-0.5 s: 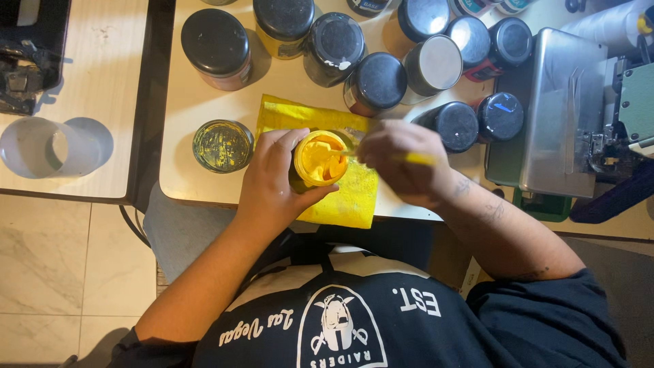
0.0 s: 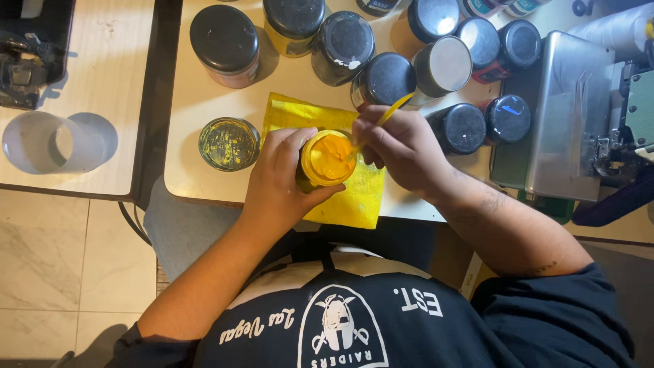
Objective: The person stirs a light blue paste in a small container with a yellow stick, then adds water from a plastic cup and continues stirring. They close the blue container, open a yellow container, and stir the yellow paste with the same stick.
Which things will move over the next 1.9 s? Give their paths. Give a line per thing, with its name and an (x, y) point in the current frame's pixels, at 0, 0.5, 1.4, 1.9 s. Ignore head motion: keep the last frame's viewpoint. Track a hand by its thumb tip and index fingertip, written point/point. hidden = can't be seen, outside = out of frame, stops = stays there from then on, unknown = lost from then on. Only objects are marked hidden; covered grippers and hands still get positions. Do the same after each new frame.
yellow stirring stick: (376, 125) (402, 126) (394, 132) (378, 185)
right hand: (355, 124)/(348, 141) (413, 104)/(398, 122) (380, 122)/(369, 138) (363, 173)/(358, 178)

